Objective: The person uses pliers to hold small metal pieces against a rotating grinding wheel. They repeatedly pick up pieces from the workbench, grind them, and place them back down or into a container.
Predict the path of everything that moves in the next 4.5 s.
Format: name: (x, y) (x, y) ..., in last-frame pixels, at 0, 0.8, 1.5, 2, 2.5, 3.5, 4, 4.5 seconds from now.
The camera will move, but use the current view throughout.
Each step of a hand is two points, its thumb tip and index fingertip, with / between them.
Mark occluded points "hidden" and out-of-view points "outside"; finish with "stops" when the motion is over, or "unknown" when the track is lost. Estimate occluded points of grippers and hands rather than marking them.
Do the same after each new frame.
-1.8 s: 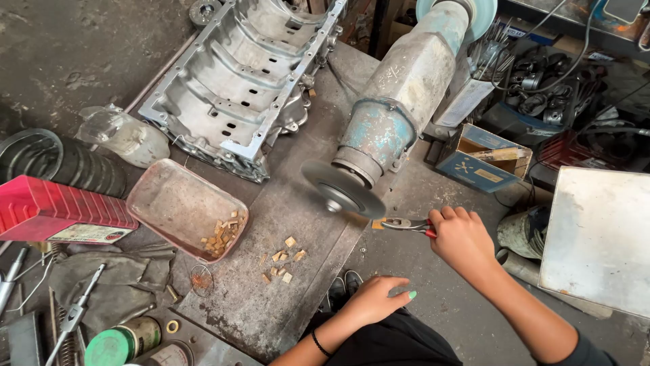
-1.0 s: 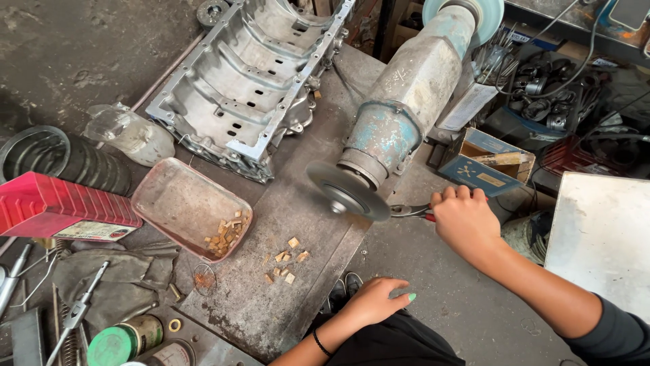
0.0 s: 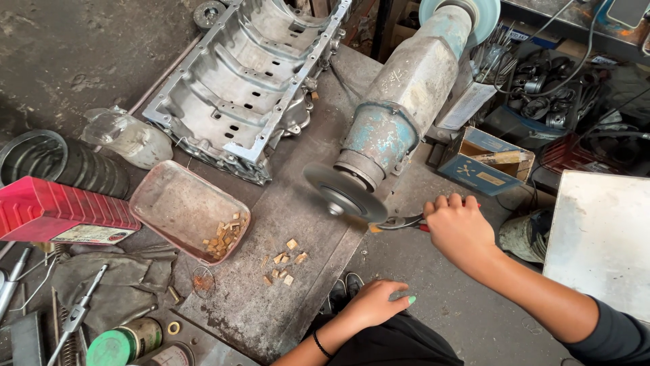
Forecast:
red-handled pliers: (417, 220) (416, 222) (453, 257) (442, 267) (437, 274) (425, 286) (425, 287) (418, 277)
small brass-colored metal piece: (374, 228) (371, 226) (409, 254) (403, 260) (396, 266) (397, 265) (396, 265) (393, 249)
left hand: (410, 300)/(407, 287) (410, 301)/(407, 287) (415, 286)/(409, 281) (401, 284)/(405, 259) (391, 276)/(400, 254) (396, 276)/(403, 258) (397, 275)/(404, 259) (404, 278)/(401, 240)
right hand: (441, 220)/(439, 216) (440, 222)/(437, 217) (470, 261)/(472, 268) (468, 270)/(462, 273) (451, 280)/(427, 269) (419, 295)/(400, 296) (413, 292)/(410, 304) (406, 283)/(407, 289)

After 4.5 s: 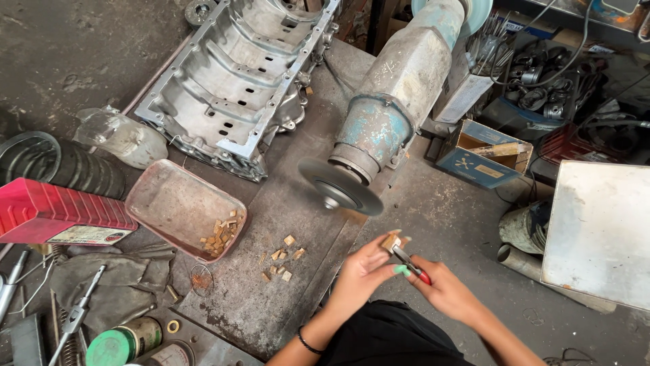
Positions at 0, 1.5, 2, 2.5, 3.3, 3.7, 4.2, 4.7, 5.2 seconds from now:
red-handled pliers: (416, 270) (379, 258) (374, 257) (371, 259) (364, 266) (414, 284) (410, 281) (390, 279) (376, 284)
small brass-colored metal piece: (391, 242) (390, 212) (388, 212) (381, 216) (363, 220) hidden hidden hidden hidden
left hand: (401, 271)/(398, 233) (386, 241)/(389, 261) (381, 239)/(385, 260) (378, 240)/(390, 256) (362, 249)/(371, 261) (297, 241)/(303, 242) (284, 254)/(286, 243) (297, 262)/(293, 247) (305, 254)/(310, 237)
right hand: (404, 276)/(406, 282) (364, 274)/(378, 279) (359, 272)/(375, 281) (359, 274)/(374, 280) (357, 274)/(359, 270) (408, 285)/(408, 293) (400, 293)/(397, 288) (385, 287)/(377, 287) (377, 292)/(376, 299)

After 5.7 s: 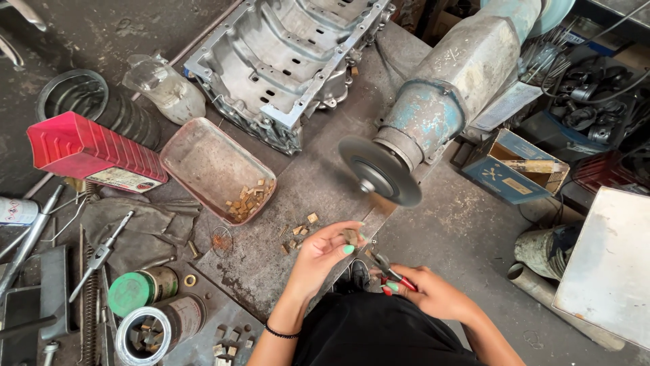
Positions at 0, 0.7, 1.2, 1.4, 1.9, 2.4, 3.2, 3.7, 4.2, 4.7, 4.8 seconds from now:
red-handled pliers: (395, 277) (378, 268) (378, 269) (378, 269) (387, 261) (406, 270) (425, 246) (437, 247) (442, 242) stops
small brass-colored metal piece: (350, 237) (369, 239) (368, 238) (369, 239) (373, 240) (394, 240) (416, 211) (420, 205) stops
left hand: (354, 248)/(359, 227) (364, 243)/(377, 234) (361, 243)/(374, 232) (364, 244)/(377, 234) (394, 254)/(398, 247) (412, 257)/(417, 251) (429, 235)/(443, 231) (437, 236)/(431, 246) (444, 228)/(443, 238) (443, 228)/(447, 235) (444, 230)/(448, 236)
right hand: (390, 284)/(376, 278) (375, 281)/(372, 281) (375, 278)/(367, 277) (376, 278)/(374, 278) (382, 266)/(375, 254) (401, 295)/(392, 254) (421, 261)/(420, 248) (435, 279)/(425, 269) (443, 275)/(437, 265) (445, 273)/(435, 264) (449, 274)/(436, 262)

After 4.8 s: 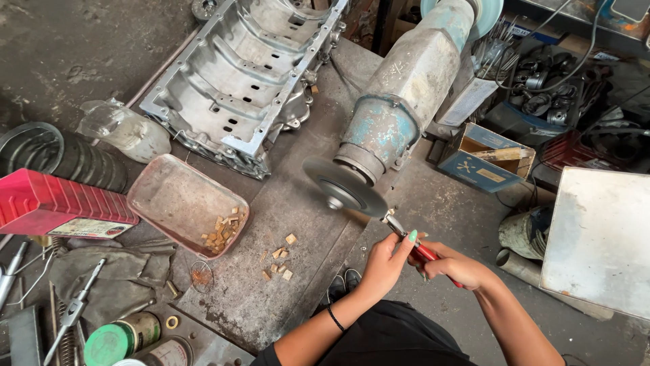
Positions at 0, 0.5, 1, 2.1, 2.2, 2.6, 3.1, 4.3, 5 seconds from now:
red-handled pliers: (416, 247) (415, 250) (415, 254) (416, 234) (416, 235) (414, 233) (410, 235) (449, 284) (435, 286)
small brass-colored metal piece: (389, 213) (383, 219) (392, 223) (383, 220) (383, 220) (379, 219) (374, 221) hidden (409, 266)
left hand: (414, 236)/(420, 241) (412, 239)/(418, 247) (414, 246)/(421, 239) (412, 235)/(421, 233) (413, 234)/(422, 233) (410, 232)/(422, 230) (404, 239)/(415, 230) (402, 279)/(411, 274) (411, 280)/(407, 258)
right hand: (428, 277)/(414, 266) (427, 279)/(409, 267) (422, 282)/(397, 243) (432, 258)/(434, 232) (435, 258)/(436, 231) (435, 257)/(435, 229) (426, 251)/(432, 230) (453, 294)/(445, 291) (430, 300)/(411, 278)

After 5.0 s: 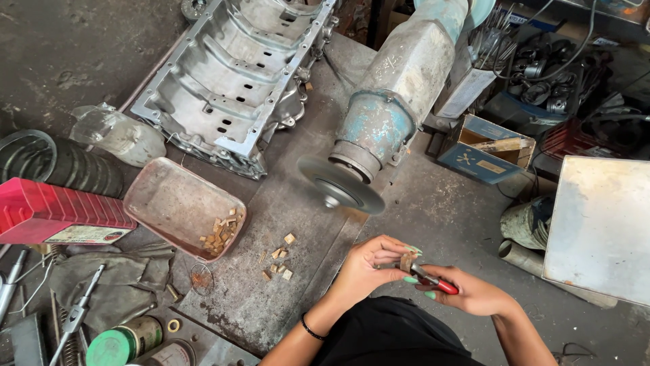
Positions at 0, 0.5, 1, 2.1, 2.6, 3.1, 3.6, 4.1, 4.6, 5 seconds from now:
red-handled pliers: (435, 282) (426, 279) (426, 278) (400, 246) (401, 244) (403, 242) (404, 241) (404, 237) (403, 230) (405, 229)
small brass-colored metal piece: (407, 262) (404, 256) (406, 257) (390, 213) (387, 212) (385, 214) (379, 218) hidden hidden hidden
left hand: (409, 277)/(404, 255) (403, 271)/(402, 249) (404, 272)/(403, 251) (406, 232)/(411, 225) (404, 233)/(410, 227) (399, 233)/(406, 232) (398, 236)/(405, 231) (401, 230)/(411, 222) (395, 225)/(402, 229) (397, 225)/(402, 231)
right hand: (429, 296)/(410, 274) (420, 296)/(400, 262) (418, 295)/(399, 269) (394, 245)/(392, 226) (398, 243)/(395, 230) (400, 245)/(400, 234) (403, 250)/(401, 235) (409, 254)/(411, 235) (410, 253)/(412, 220) (410, 252)/(413, 215)

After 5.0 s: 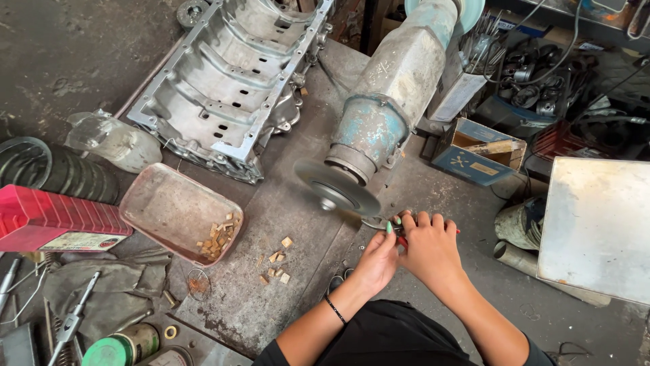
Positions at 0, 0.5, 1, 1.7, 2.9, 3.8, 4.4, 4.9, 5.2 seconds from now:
red-handled pliers: (400, 230) (403, 233) (404, 237) (406, 241) (433, 279) (429, 278) (408, 253) (409, 245) (406, 240)
small brass-colored metal piece: hidden hidden hidden hidden (426, 250) (415, 250) (390, 222) (385, 218) (382, 217)
left hand: (392, 225)/(397, 231) (401, 227)/(411, 220) (402, 230)/(409, 223) (405, 228)/(412, 223) (421, 254)/(432, 241) (413, 256)/(422, 246) (407, 242)/(415, 234) (405, 237)/(413, 231) (401, 235)/(412, 229)
right hand: (406, 252)/(408, 216) (409, 252)/(410, 225) (405, 253)/(408, 234) (402, 244)/(401, 230) (425, 293)/(416, 297) (425, 292)/(414, 296) (413, 260)/(404, 242) (419, 260)/(416, 241) (418, 257)/(416, 234)

